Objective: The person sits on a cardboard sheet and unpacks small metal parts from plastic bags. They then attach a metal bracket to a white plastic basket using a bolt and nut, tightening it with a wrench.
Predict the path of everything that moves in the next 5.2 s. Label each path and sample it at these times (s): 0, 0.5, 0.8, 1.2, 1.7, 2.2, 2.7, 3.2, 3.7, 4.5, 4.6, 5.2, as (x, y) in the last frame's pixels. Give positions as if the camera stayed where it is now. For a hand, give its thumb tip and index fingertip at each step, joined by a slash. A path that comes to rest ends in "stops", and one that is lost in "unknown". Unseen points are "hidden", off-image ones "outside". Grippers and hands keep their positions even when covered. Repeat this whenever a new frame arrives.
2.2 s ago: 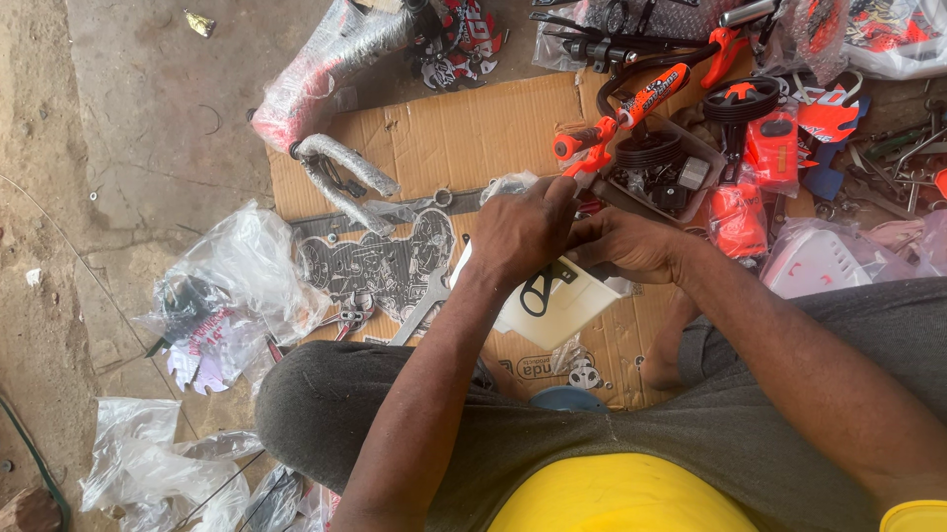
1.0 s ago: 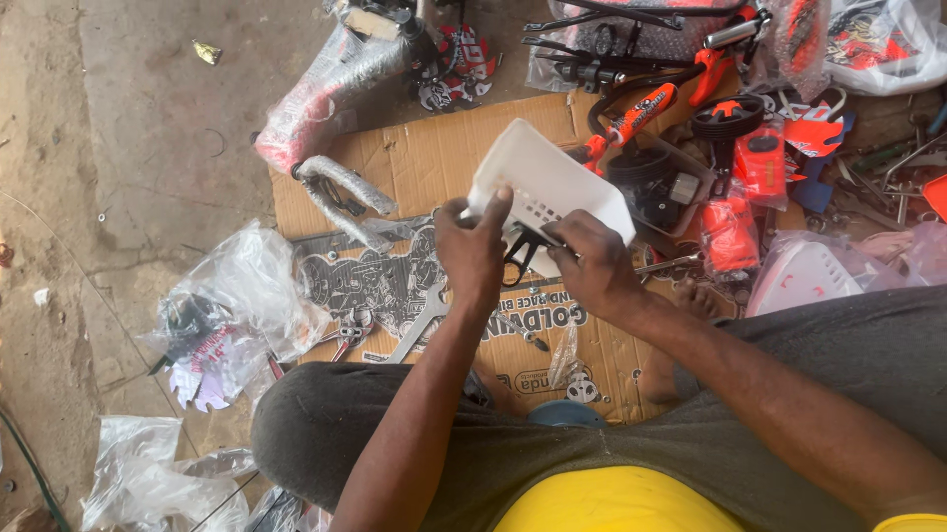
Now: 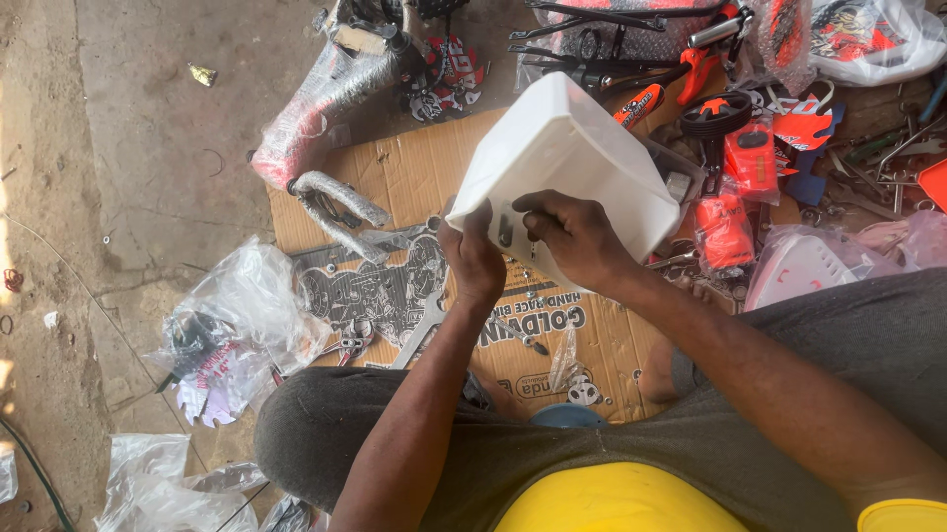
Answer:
white plastic basket: (565, 180) (564, 179) (557, 174) (549, 168) (540, 175) (539, 177) (512, 195) (514, 198) (521, 189) (517, 186) (519, 188) (523, 192)
black metal bracket with ring: hidden hidden hidden hidden hidden hidden (528, 204) (535, 213) (545, 218) (546, 212) (546, 213) (542, 221)
flat dark metal backing plate: (506, 231) (514, 234) (510, 242) (512, 247) (516, 254) (520, 248) hidden hidden hidden hidden hidden hidden
left hand: (477, 205)/(489, 205) (473, 205)/(487, 202) (462, 202)/(476, 204) (458, 198)/(473, 207) (455, 196)/(469, 212) (472, 183)/(479, 204) (520, 192)/(519, 220) (518, 209)/(533, 231) (524, 208)/(531, 231) (530, 208)/(518, 229) (534, 206)/(517, 229) (527, 218)/(503, 192)
right hand: (533, 218)/(522, 204) (532, 222)/(530, 215) (534, 243)/(533, 240) (529, 235)/(527, 227) (526, 246)/(532, 245) (527, 257)/(532, 236) (557, 225)/(556, 218) (561, 227)/(556, 230) (557, 263)/(546, 238) (560, 253)/(560, 244) (558, 249)/(556, 240) (559, 241)/(563, 228)

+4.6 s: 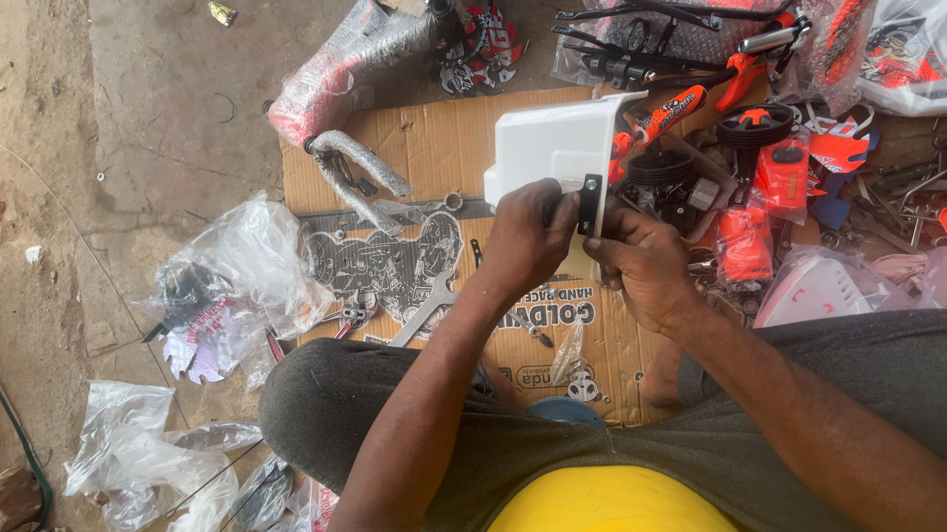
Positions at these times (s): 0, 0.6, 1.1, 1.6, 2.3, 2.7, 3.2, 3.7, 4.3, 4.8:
white plastic basket: (559, 174) (566, 179) (567, 202) (570, 197) (570, 198) (569, 201) (574, 191) (582, 181) (569, 209) (570, 214)
black metal bracket with ring: (584, 204) (581, 212) (566, 265) (565, 263) (563, 260) (564, 267) (560, 268) (567, 262) (559, 280) (566, 292)
left hand: (576, 195)/(554, 217) (574, 207)/(554, 176) (564, 239)/(554, 242) (571, 228)/(566, 224) (571, 226)/(565, 222) (570, 232)/(562, 230) (572, 234)/(566, 230) (574, 235)/(559, 232) (563, 254)/(559, 248) (570, 255)/(578, 238)
right hand: (590, 243)/(588, 233) (590, 235)/(595, 222) (588, 252)/(595, 238) (593, 240)/(596, 228) (582, 249)/(592, 229) (577, 250)/(593, 237) (584, 250)/(595, 241) (603, 238)/(603, 232) (580, 264)/(581, 248) (589, 252)/(576, 255)

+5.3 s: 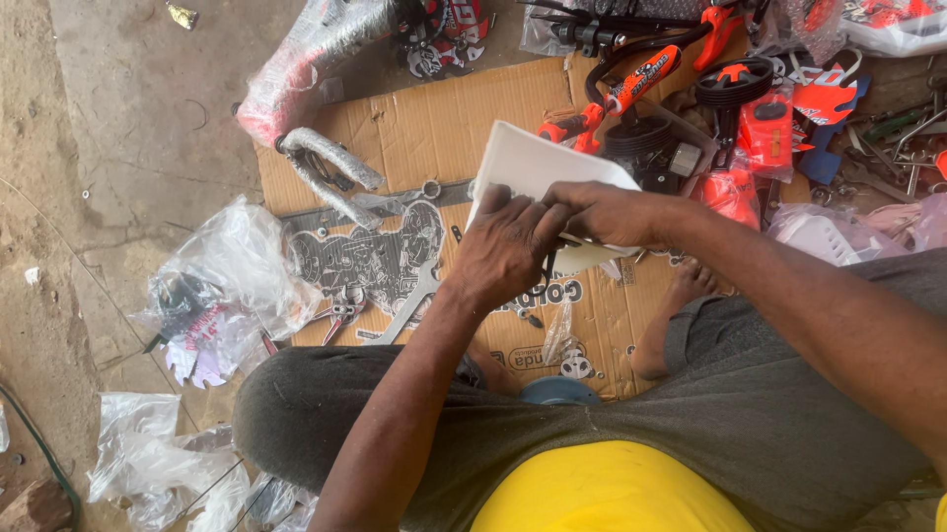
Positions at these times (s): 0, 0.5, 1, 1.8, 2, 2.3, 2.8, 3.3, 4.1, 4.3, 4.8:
white plastic basket: (550, 192) (549, 181) (547, 177) (547, 182) (548, 183) (548, 182) (549, 170) (563, 190) (556, 188) (544, 190) (538, 201)
left hand: (556, 236)/(556, 220) (556, 226)/(551, 217) (553, 226)/(547, 222) (550, 232)/(549, 230) (553, 234)/(556, 226) (553, 235)/(547, 231) (548, 227)/(546, 222) (555, 239)/(549, 237) (552, 236)/(548, 222) (547, 237)/(540, 228) (538, 240)/(534, 235)
right hand: (562, 228)/(550, 229) (558, 222)/(544, 222) (562, 223)/(544, 226) (544, 233)/(531, 235) (544, 235)/(526, 242) (560, 232)/(541, 232) (553, 220)/(562, 229) (567, 243)/(558, 256) (568, 256)/(579, 234) (560, 252)/(577, 236) (554, 258)/(576, 243)

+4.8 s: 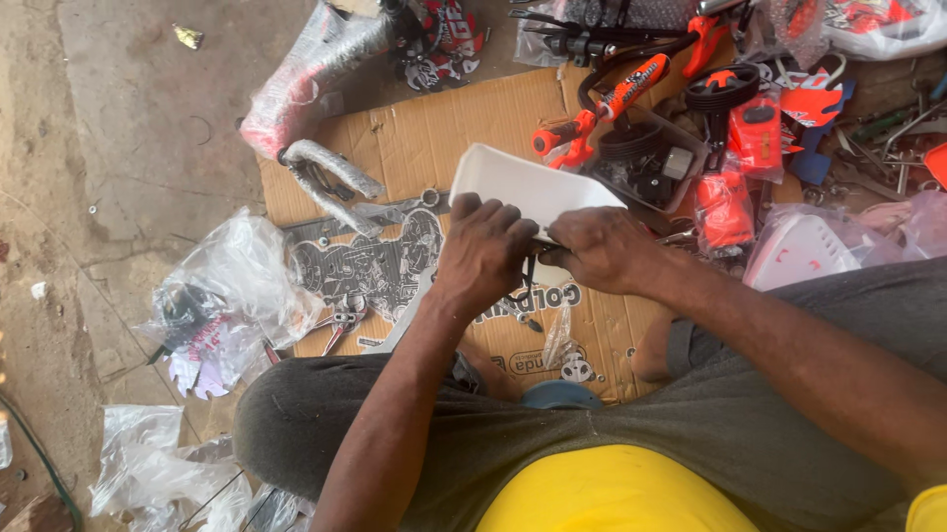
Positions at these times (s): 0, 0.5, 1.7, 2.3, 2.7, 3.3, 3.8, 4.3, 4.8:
white plastic basket: (533, 204) (525, 144) (612, 162) (607, 162) (478, 121) (556, 128) (543, 108) (552, 122) (545, 130)
black metal bracket with ring: (530, 269) (533, 153) (524, 150) (515, 146) (376, 115) (440, 100) (443, 105) (455, 111) (469, 112)
flat dark metal backing plate: hidden hidden (554, 170) (543, 169) (402, 115) (477, 114) (477, 116) (490, 124) (502, 131)
left hand: (533, 242)/(528, 237) (534, 224)/(506, 185) (533, 210)/(529, 204) (520, 203)/(514, 205) (422, 152)/(420, 167) (467, 151)/(464, 158) (465, 152)/(464, 162) (477, 165)/(474, 169) (483, 165)/(482, 165)
right hand: (550, 260)/(571, 245) (552, 189)/(545, 201) (546, 200)/(550, 197) (539, 196)/(528, 197) (573, 234)/(574, 228) (502, 302)/(499, 301) (511, 276)/(512, 278) (535, 320)/(524, 300) (550, 270)/(551, 284)

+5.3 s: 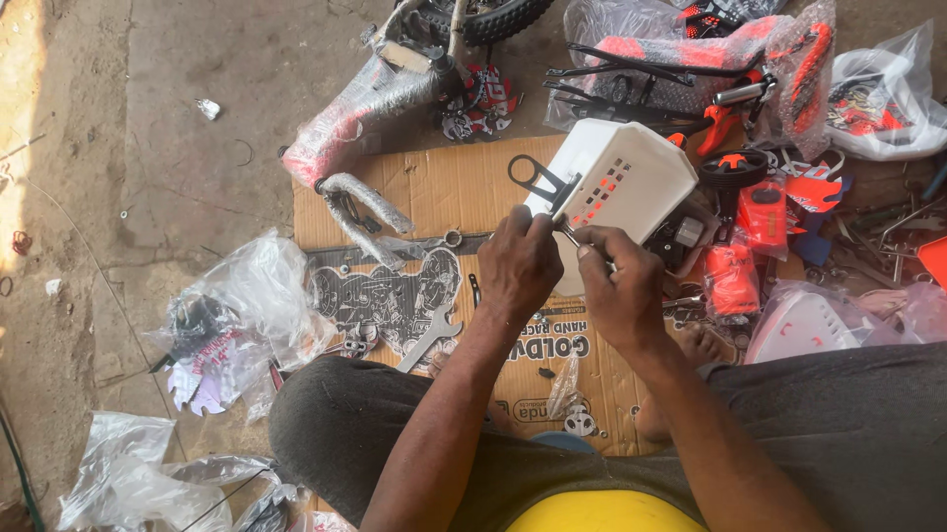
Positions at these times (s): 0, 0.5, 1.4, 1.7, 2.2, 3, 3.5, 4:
white plastic basket: (614, 192) (617, 193) (638, 219) (657, 232) (640, 212) (643, 223) (632, 215) (611, 203)
black metal bracket with ring: (539, 179) (537, 183) (557, 194) (565, 197) (546, 193) (548, 203) (537, 194) (522, 188)
small silver wrench: (586, 247) (596, 239) (614, 219) (590, 248) (612, 221) (606, 224) (590, 235) (568, 264)
flat dark metal backing plate: (568, 201) (569, 205) (585, 214) (580, 214) (573, 212) (570, 217) (559, 210) (553, 204)
left hand: (546, 231)/(542, 233) (547, 235)/(545, 237) (564, 246)/(559, 248) (570, 250)/(568, 246) (556, 242)/(553, 242) (557, 245)/(554, 245) (544, 240)/(542, 240) (534, 237)/(532, 238)
right hand: (589, 247)/(586, 232) (595, 238)/(590, 238) (619, 209)/(624, 213) (618, 214)/(608, 234) (629, 214)/(631, 218) (600, 216)/(639, 202) (605, 248)/(614, 240) (577, 275)/(564, 265)

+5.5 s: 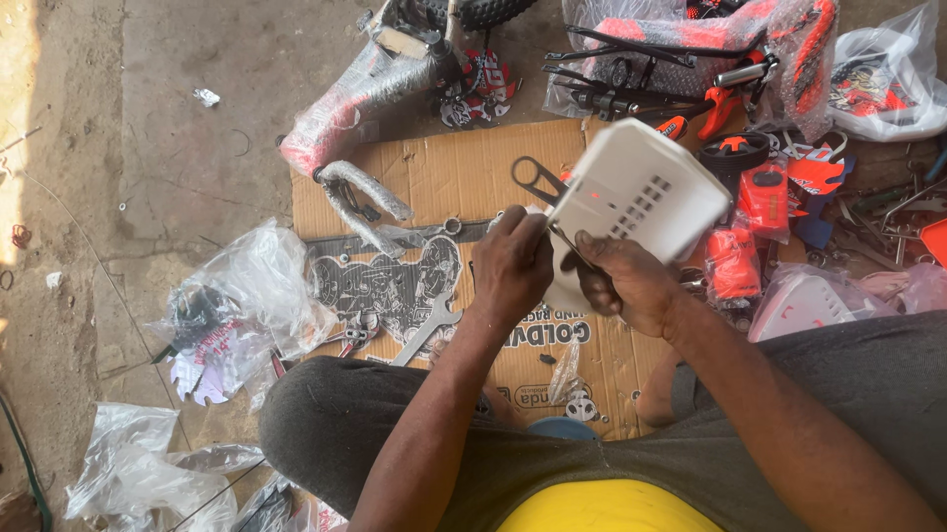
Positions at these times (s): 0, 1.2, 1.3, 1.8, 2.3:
white plastic basket: (639, 199) (630, 204) (630, 203) (624, 199) (625, 239)
black metal bracket with ring: (539, 179) (534, 187) (529, 192) (546, 204) (555, 201)
small silver wrench: (574, 250) (576, 240) (579, 241) (596, 240) (596, 251)
left hand: (539, 233)/(539, 231) (543, 234)/(541, 231) (542, 237)/(539, 234) (569, 257)/(566, 250) (551, 257)/(550, 249)
right hand: (580, 236)/(575, 265) (578, 243)/(575, 246) (572, 249)/(576, 238) (591, 205)/(586, 219) (578, 251)/(589, 218)

